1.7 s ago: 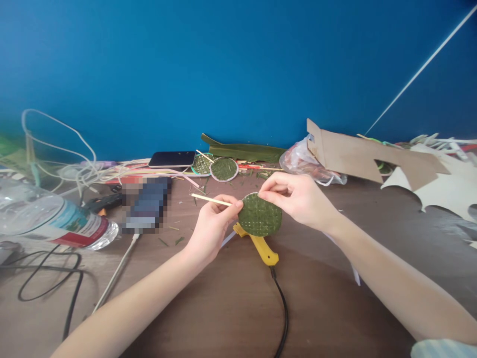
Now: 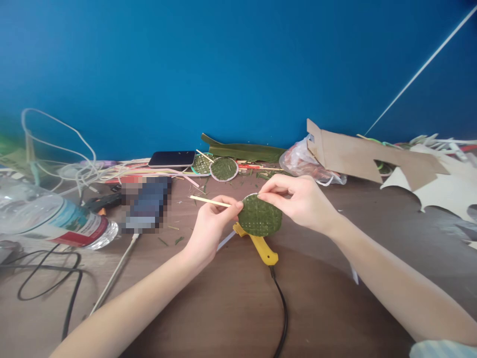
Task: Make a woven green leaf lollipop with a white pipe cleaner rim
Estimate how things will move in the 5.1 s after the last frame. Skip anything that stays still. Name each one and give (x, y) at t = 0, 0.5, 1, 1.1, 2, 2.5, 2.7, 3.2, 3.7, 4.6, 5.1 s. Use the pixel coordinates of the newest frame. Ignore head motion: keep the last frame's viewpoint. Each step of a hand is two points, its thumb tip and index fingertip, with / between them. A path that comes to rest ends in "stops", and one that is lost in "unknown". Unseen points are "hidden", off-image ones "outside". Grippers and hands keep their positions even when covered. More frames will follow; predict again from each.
woven green leaf lollipop on a wooden stick: (259, 215) (263, 207) (264, 204) (264, 205) (251, 217) (254, 227) (254, 229) (221, 196) (214, 188) (215, 188) (224, 179)
white pipe cleaner: (353, 271) (351, 263) (256, 188) (256, 188) (277, 203) (271, 213) (263, 214) (255, 133) (238, 143) (239, 136) (268, 109)
yellow hot glue gun: (260, 245) (260, 245) (260, 245) (260, 245) (260, 245) (260, 245) (260, 245) (260, 245) (249, 224) (280, 176) (312, 145)
left hand: (243, 203)/(238, 211) (247, 204)/(241, 204) (242, 211)/(241, 225) (242, 209)/(244, 218) (240, 212)/(244, 218) (244, 221)/(247, 226) (244, 223)/(242, 231) (213, 191)/(205, 209) (206, 185)/(201, 201) (204, 183)/(206, 192) (209, 174)/(209, 191)
right hand: (260, 195)/(263, 201) (266, 189)/(266, 195) (269, 188)/(267, 193) (270, 188)/(267, 194) (264, 210)/(257, 205) (262, 216)/(251, 220) (260, 217)/(251, 221) (268, 199)/(274, 213) (251, 242)/(251, 223) (280, 193)/(279, 167) (300, 151)/(302, 152)

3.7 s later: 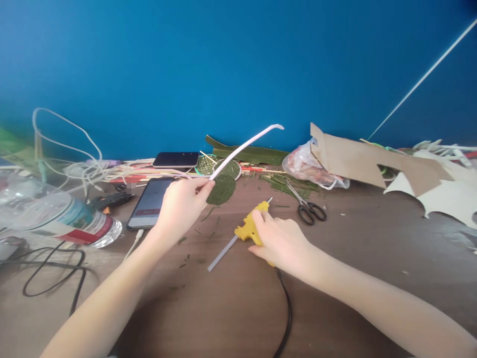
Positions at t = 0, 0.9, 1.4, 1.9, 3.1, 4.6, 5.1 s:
woven green leaf lollipop on a wooden stick: (221, 189) (222, 189) (231, 180) (246, 194) (254, 213) (248, 210) (243, 202)
white pipe cleaner: (244, 145) (246, 139) (277, 113) (335, 137) (332, 174) (330, 182) (323, 159)
yellow hot glue gun: (253, 226) (287, 178) (319, 148) (330, 152) (310, 176) (317, 177) (290, 183)
left hand: (213, 185)/(207, 201) (211, 184)/(212, 192) (217, 175)/(216, 191) (235, 187)/(224, 206) (243, 203)/(238, 217) (240, 199)/(230, 215) (232, 192)/(222, 209)
right hand: (255, 243)/(255, 224) (285, 195)/(285, 169) (307, 154)/(308, 156) (323, 155)/(312, 151) (312, 186)/(301, 194) (316, 188)/(312, 199) (280, 188)/(276, 186)

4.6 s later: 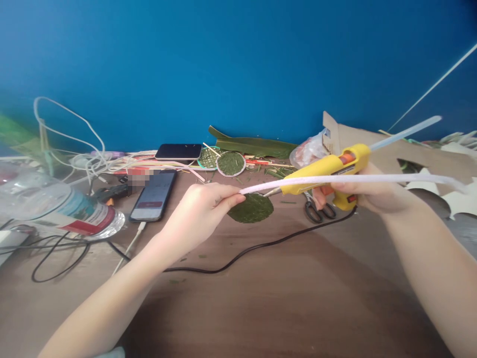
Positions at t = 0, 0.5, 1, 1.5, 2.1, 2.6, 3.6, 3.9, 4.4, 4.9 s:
woven green leaf lollipop on a wooden stick: (250, 208) (244, 199) (247, 201) (251, 206) (259, 220) (260, 221) (259, 211) (262, 210) (271, 222) (268, 236)
white pipe cleaner: (350, 178) (342, 150) (333, 162) (356, 156) (364, 189) (367, 181) (367, 190) (368, 217) (373, 221) (374, 223)
yellow hot glue gun: (333, 171) (298, 178) (286, 186) (288, 187) (277, 185) stops
left hand: (241, 195)/(229, 213) (233, 188)/(221, 206) (236, 190)/(221, 209) (240, 194)/(224, 212) (251, 207)/(244, 220) (250, 205)/(243, 219) (246, 193)/(245, 207) (248, 192)/(252, 202) (256, 207)/(263, 209) (262, 215)/(260, 225)
right hand: (331, 184)/(325, 197) (287, 183)/(282, 181) (281, 185)/(282, 197) (287, 187)/(300, 204) (298, 199)/(283, 183) (309, 188)/(296, 192) (306, 194)/(292, 198) (296, 206)/(295, 201) (288, 206)/(288, 203) (278, 214)/(277, 212)

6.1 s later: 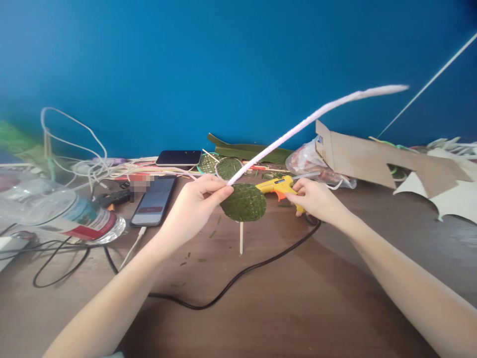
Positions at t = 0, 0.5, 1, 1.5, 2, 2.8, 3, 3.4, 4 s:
woven green leaf lollipop on a wooden stick: (244, 203) (243, 203) (242, 206) (245, 213) stops
white pipe cleaner: (309, 119) (310, 120) (298, 122) (338, 134) (336, 129) (336, 134) (335, 134) (334, 129) (331, 126)
yellow hot glue gun: (285, 189) (294, 158) (312, 159) (316, 171) (314, 174) (316, 174) (318, 173) (321, 173) (324, 174)
left hand: (233, 189)/(232, 200) (231, 190)/(230, 202) (231, 191)/(225, 208) (233, 201)/(231, 215) (236, 202)/(232, 220) (237, 203)/(233, 219) (235, 203)/(232, 220) stops
right hand: (285, 195)/(295, 196) (299, 172)/(296, 170) (309, 179)/(302, 161) (316, 193)/(310, 195) (316, 195)/(309, 197) (319, 195)/(315, 202) (325, 195)/(317, 200) (325, 194)/(319, 200) (328, 193)/(323, 198)

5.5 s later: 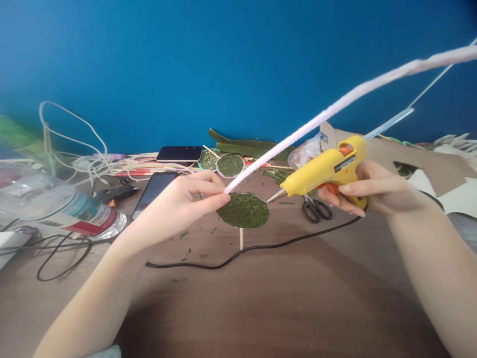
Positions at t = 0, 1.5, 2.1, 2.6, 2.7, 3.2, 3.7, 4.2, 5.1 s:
woven green leaf lollipop on a wooden stick: (243, 211) (250, 213) (254, 219) (252, 218) (252, 218) (251, 215) (250, 215) (248, 214) (252, 207)
white pipe cleaner: (339, 105) (342, 111) (367, 185) (363, 205) (363, 203) (360, 215) (351, 226) (330, 228) (316, 228)
yellow hot glue gun: (332, 170) (280, 188) stops
left hand: (230, 197)/(226, 213) (236, 196)/(232, 211) (243, 203)/(241, 216) (241, 200)/(242, 212) (240, 200)/(241, 212) (239, 199)/(240, 211) (239, 198)/(238, 210) (236, 199)/(236, 211) (240, 191)/(242, 202)
right hand: (337, 191)/(332, 194) (291, 185)/(284, 157) (311, 194)/(295, 196) (305, 208)/(288, 206) (305, 206)/(288, 206) (300, 213)/(285, 211) (298, 217)/(284, 216) (290, 219)/(281, 215) (282, 223)/(285, 209)

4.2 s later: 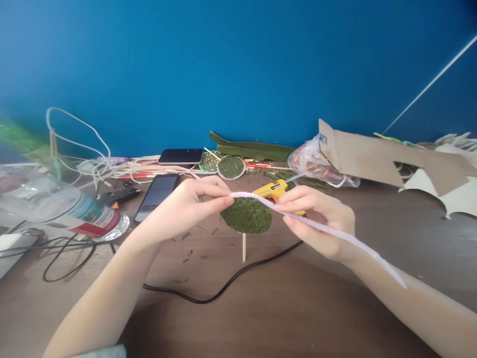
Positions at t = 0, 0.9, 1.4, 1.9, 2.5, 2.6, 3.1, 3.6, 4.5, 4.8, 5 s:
woven green leaf lollipop on a wooden stick: (247, 215) (250, 208) (262, 206) (264, 223) (262, 241) (262, 240) (257, 229) (250, 214) (241, 214) stops
white pipe cleaner: (324, 228) (311, 227) (318, 219) (323, 219) (324, 219) (324, 219) (309, 201) (311, 170) (336, 182) (337, 176) (339, 182)
yellow hot glue gun: (277, 190) (277, 190) (277, 190) (277, 190) (277, 190) (277, 190) (277, 190) (278, 191) (305, 156) (328, 165) (333, 166)
left hand: (235, 200)/(235, 211) (238, 192)/(240, 203) (245, 194)/(248, 205) (251, 212)/(258, 193) (256, 225)/(261, 221) (256, 224)/(261, 220) (250, 214)/(254, 210) (243, 198)/(238, 193) (233, 201)/(223, 190) stops
right hand: (287, 219)/(277, 215) (280, 223)/(281, 209) (287, 212)/(290, 200) (283, 210)/(280, 204) (274, 222)/(270, 215) (274, 221)/(271, 215) (283, 214)/(273, 199) (283, 201)/(293, 198) (304, 188)/(304, 166) (344, 189)/(311, 189) (338, 192)/(313, 201)

